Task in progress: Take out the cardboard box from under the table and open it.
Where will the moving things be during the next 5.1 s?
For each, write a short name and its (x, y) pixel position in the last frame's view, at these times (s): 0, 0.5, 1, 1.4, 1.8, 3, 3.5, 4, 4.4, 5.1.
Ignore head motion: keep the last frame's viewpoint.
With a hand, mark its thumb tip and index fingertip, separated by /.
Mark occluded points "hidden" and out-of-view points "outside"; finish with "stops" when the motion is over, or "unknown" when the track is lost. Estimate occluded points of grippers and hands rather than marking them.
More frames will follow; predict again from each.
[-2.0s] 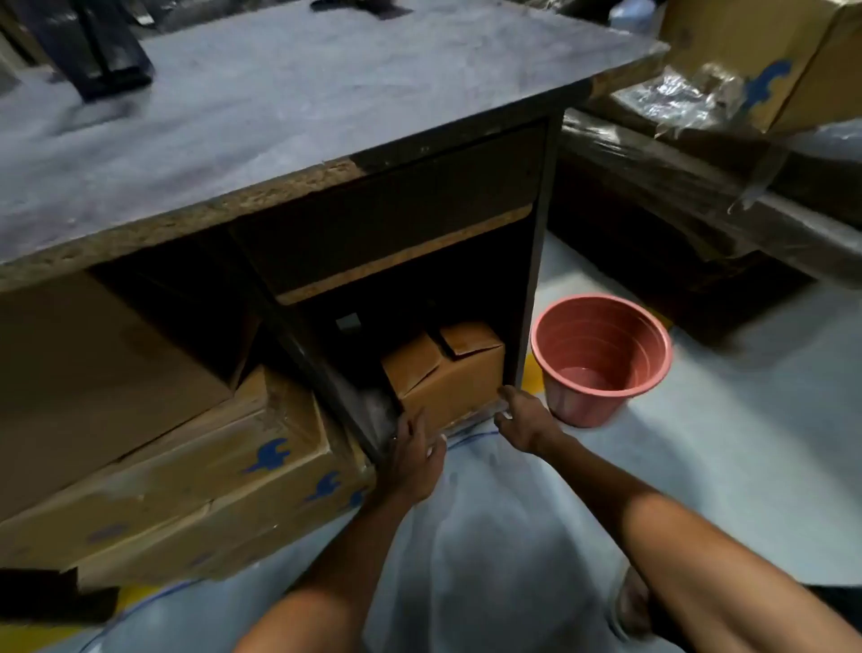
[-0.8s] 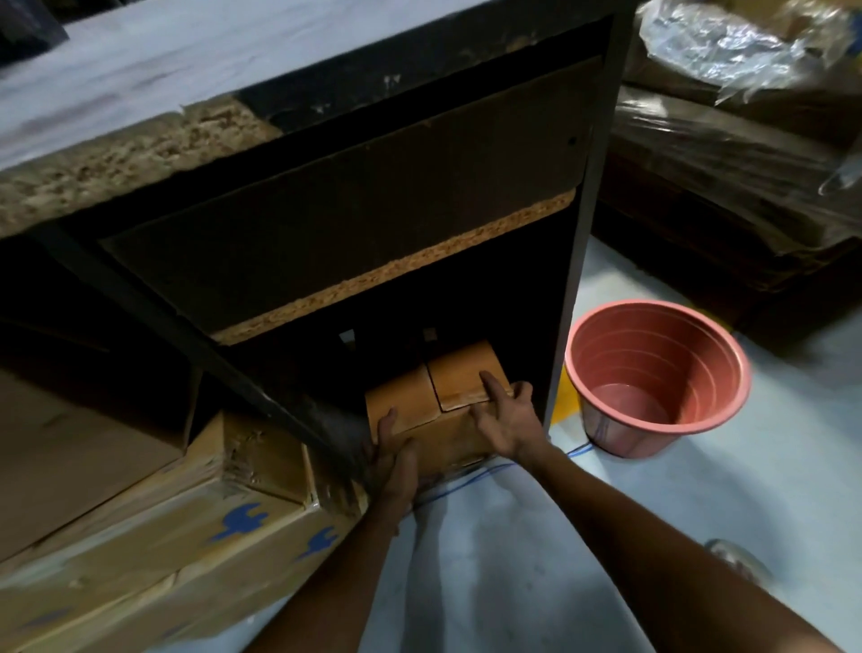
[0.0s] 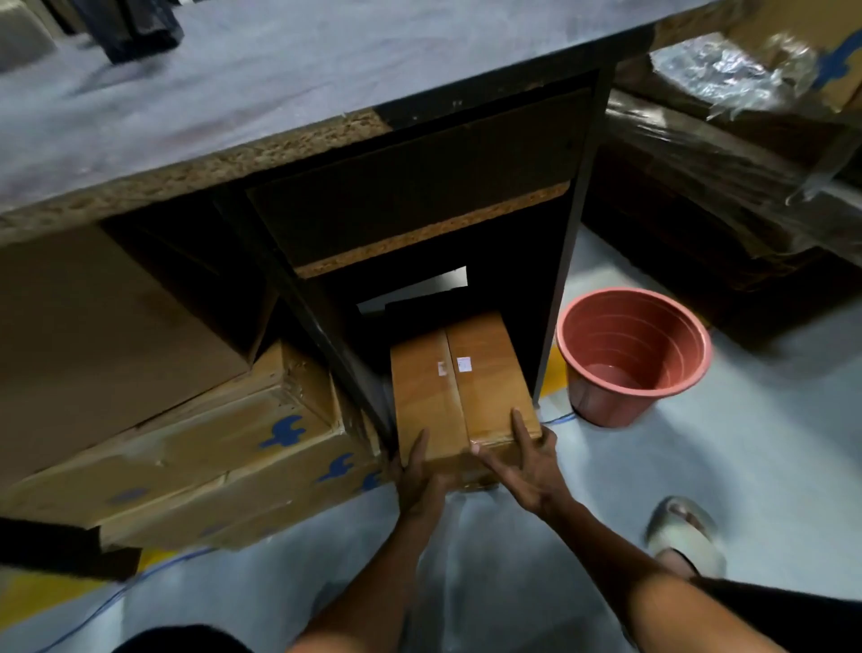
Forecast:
brown cardboard box: (461, 390) (468, 410) (466, 406) (480, 455) (492, 509) (504, 528) (506, 531) (506, 548) (511, 568) (512, 543)
left hand: (448, 480)/(434, 427) (458, 468)/(442, 449) (454, 455)/(433, 409) (472, 534)/(448, 467) (497, 592)/(460, 520) (537, 599)/(460, 500) (545, 599)/(491, 495) (524, 605)/(491, 499) (456, 599)/(428, 500) (453, 593)/(419, 518)
right hand: (475, 450)/(518, 410) (508, 451)/(527, 431) (487, 442)/(511, 395) (508, 518)/(537, 461) (533, 584)/(558, 512) (503, 556)/(567, 489) (513, 532)/(549, 470) (523, 532)/(520, 471) (572, 524)/(572, 453) (588, 553)/(596, 496)

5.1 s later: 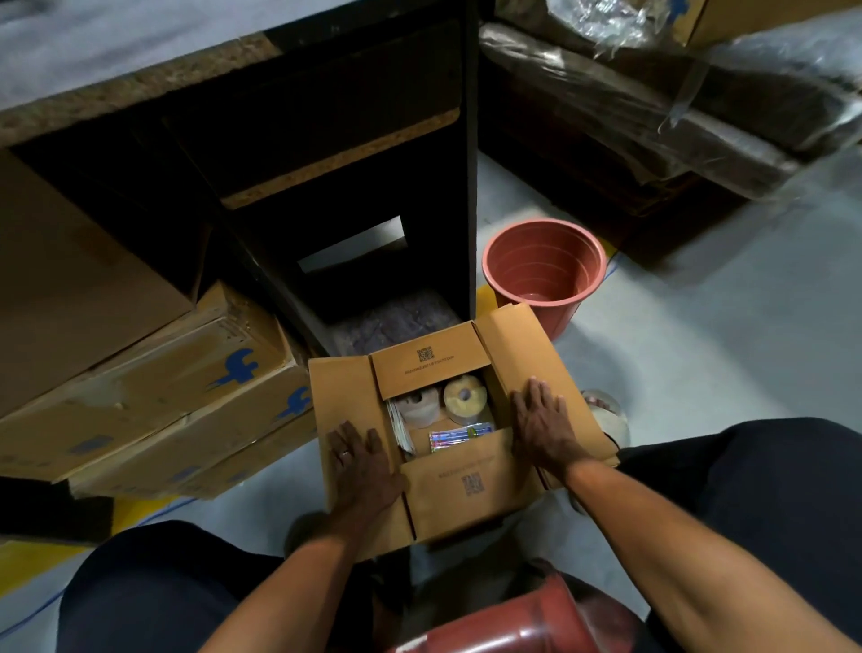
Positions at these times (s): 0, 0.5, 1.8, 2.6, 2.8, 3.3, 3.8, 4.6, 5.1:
brown cardboard box: (448, 428) (447, 428) (448, 448) (459, 438) (464, 438) (462, 433) (467, 427) (451, 440) (457, 442)
left hand: (406, 476)/(371, 426) (408, 482)/(395, 433) (426, 516)/(401, 454) (426, 490)/(355, 452) (435, 483)/(366, 453) (452, 467)/(382, 428) (429, 473)/(382, 418) (438, 507)/(408, 431) (465, 553)/(420, 464)
right hand: (512, 431)/(517, 388) (508, 427)/(519, 393) (507, 529)/(494, 481) (497, 476)/(494, 486) unknown

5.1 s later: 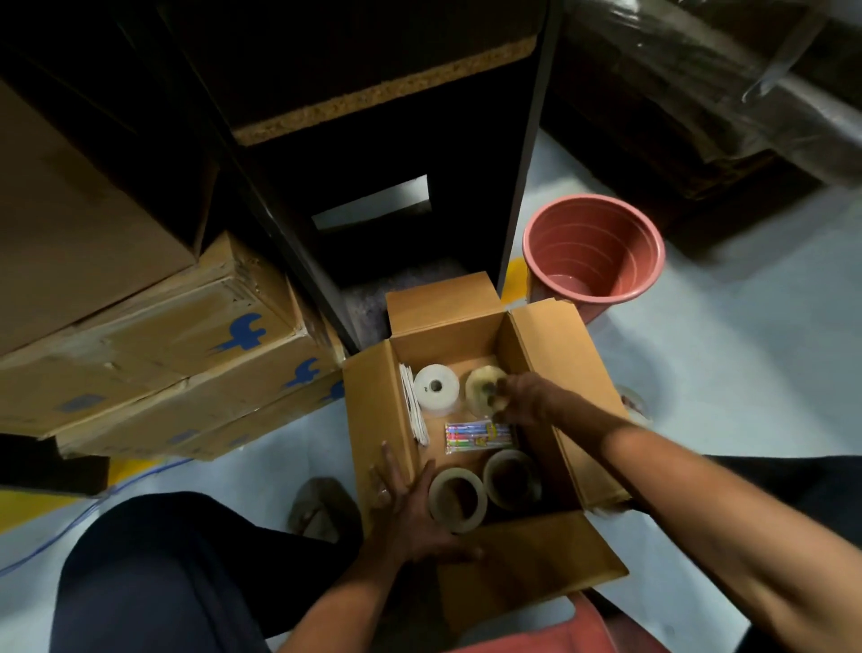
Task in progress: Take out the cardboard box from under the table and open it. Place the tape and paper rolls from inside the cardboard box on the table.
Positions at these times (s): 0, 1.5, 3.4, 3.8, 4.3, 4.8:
brown cardboard box: (478, 434) (469, 413) (473, 391) stops
clear tape roll with brown core: (457, 499) (457, 499) (456, 453) (457, 453) (456, 446) (454, 423)
clear tape roll with printed white core: (512, 479) (512, 479) (497, 439) (497, 433) (496, 426) (503, 389)
left hand: (481, 556)/(434, 452) (469, 557)/(424, 449) (473, 485)/(445, 432) (475, 483)/(446, 432) (475, 488)/(443, 418) (485, 460)/(438, 379)
right hand: (497, 416)/(501, 395) (531, 432)/(543, 377) (488, 430)/(486, 417) unknown

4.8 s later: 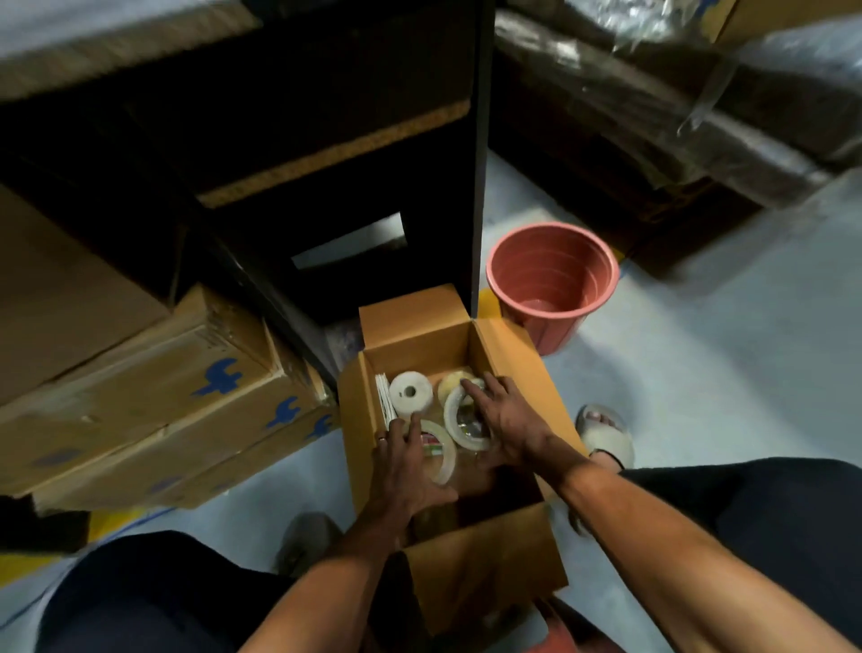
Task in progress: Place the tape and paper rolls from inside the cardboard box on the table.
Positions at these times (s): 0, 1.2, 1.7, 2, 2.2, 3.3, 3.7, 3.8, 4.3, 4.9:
clear tape roll with brown core: (427, 452) outside outside outside outside outside stops
clear tape roll with printed white core: (471, 416) outside outside outside outside outside stops
left hand: (461, 487)/(413, 410) outside unknown
right hand: (481, 452)/(470, 373) outside outside outside outside outside (240, 326)/(246, 274) (308, 348)/(309, 299) (460, 414)/(463, 386) (454, 417)/(459, 374)

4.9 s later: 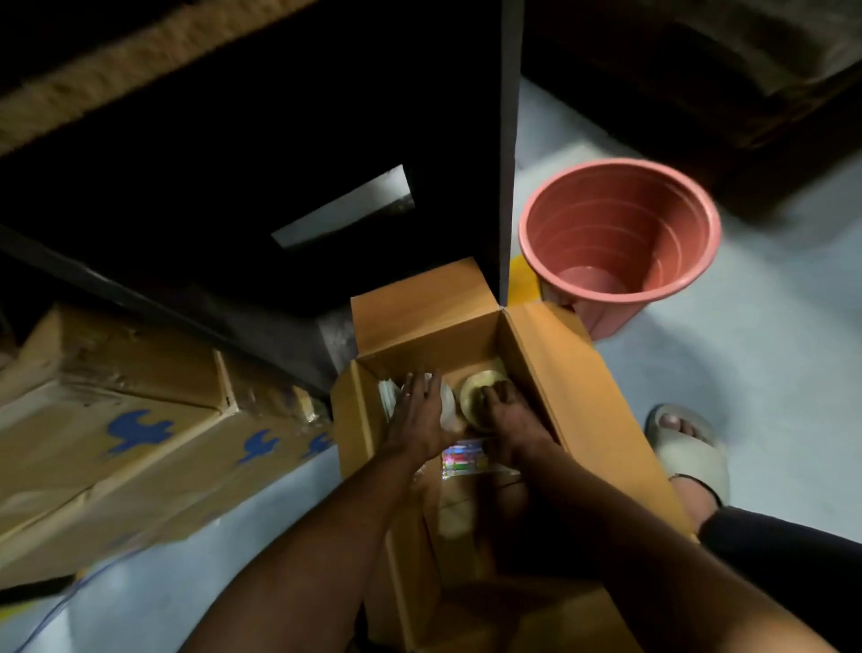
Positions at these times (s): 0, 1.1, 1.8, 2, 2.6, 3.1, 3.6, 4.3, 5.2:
white paper roll: (434, 401) (434, 411) (411, 406) (378, 419) (2, 502) hidden hidden hidden hidden
yellow-topped paper roll: (485, 399) (482, 420) (483, 411) (488, 409) (453, 344) hidden hidden hidden hidden
left hand: (457, 431)/(432, 368) (440, 441)/(424, 384) (428, 467)/(387, 379) (395, 491)/(340, 391) unknown
right hand: (483, 439)/(488, 380) (493, 421)/(493, 397) (487, 477)/(501, 385) (478, 502)/(507, 375) unknown

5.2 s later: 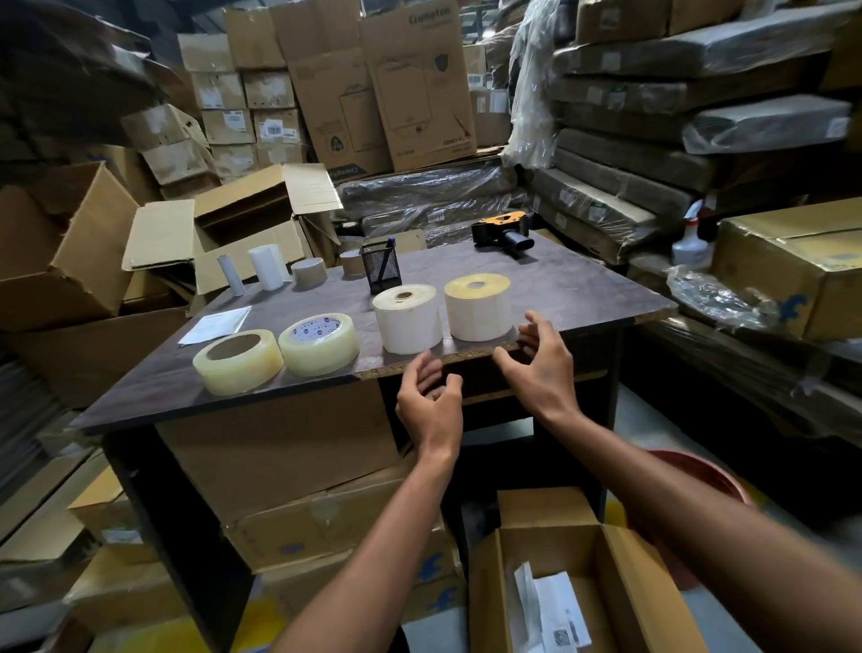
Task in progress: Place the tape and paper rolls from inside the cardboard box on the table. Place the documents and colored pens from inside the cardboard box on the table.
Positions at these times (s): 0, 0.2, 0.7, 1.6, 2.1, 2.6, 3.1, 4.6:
white paper documents: (550, 610) (550, 610) (550, 610) (550, 610) (548, 590) (545, 585) (541, 589) (561, 588)
left hand: (454, 379)/(432, 357) (479, 413)/(468, 397) (523, 535)/(519, 524) (575, 634)/(537, 612) (552, 639)/(537, 626) (547, 611)/(527, 608) (541, 619)/(535, 621) (538, 598)/(515, 574)
right hand: (497, 352)/(526, 316) (524, 397)/(532, 375) (586, 534)/(584, 523) (581, 615)/(587, 631) (569, 626)/(577, 609) (559, 616)/(576, 599) (539, 590)/(550, 604) (571, 613)/(570, 602)

